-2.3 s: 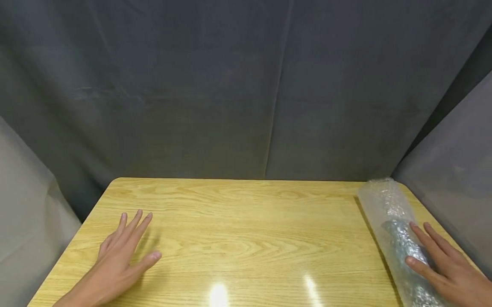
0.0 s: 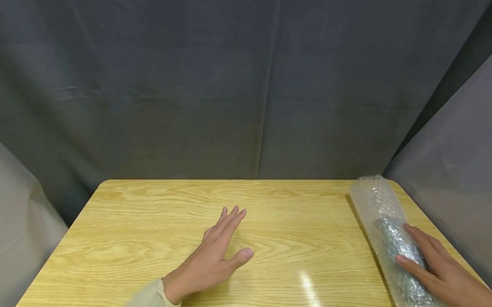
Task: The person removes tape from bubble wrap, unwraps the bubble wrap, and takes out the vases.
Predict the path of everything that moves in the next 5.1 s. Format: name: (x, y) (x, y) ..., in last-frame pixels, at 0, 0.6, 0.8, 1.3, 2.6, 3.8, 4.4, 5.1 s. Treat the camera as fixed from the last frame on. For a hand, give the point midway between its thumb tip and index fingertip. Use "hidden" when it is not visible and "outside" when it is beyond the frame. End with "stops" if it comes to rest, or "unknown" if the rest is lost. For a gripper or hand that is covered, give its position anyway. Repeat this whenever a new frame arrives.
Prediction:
left hand: (256, 226) (280, 224) (287, 226) unknown
right hand: (402, 234) (402, 234) (402, 233) (417, 235) (418, 244) (416, 245) (416, 241) (406, 243)

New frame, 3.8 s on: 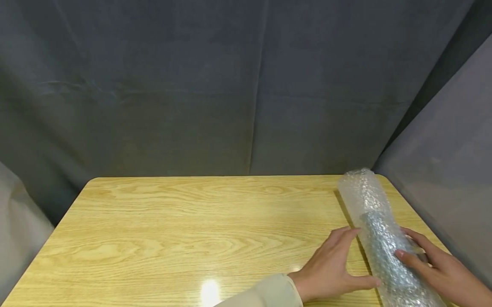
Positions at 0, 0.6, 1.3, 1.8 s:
blue vase rolled in bubble wrap: (380, 237) (381, 238) (373, 240) (368, 240)
left hand: (374, 249) (395, 258) (389, 247) (383, 249)
right hand: (402, 238) (402, 235) (393, 236) (386, 237)

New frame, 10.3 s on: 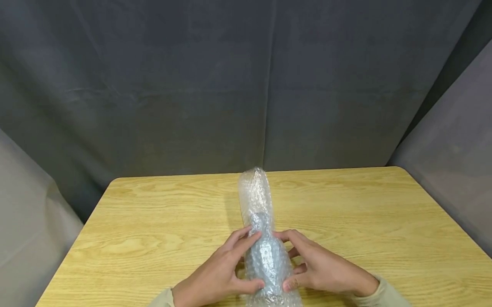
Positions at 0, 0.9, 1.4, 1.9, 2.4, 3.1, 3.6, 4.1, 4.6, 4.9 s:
right hand: (283, 254) (282, 253) (282, 253) (283, 255) (284, 253) (283, 246) (284, 245) (285, 244) stops

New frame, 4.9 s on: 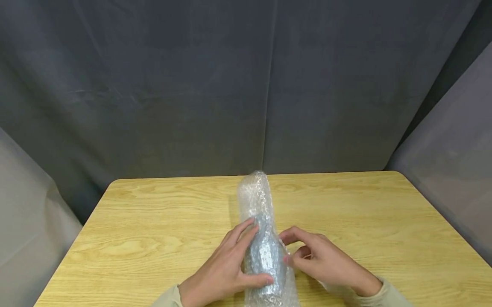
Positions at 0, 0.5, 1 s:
left hand: (272, 245) (273, 231) (274, 233)

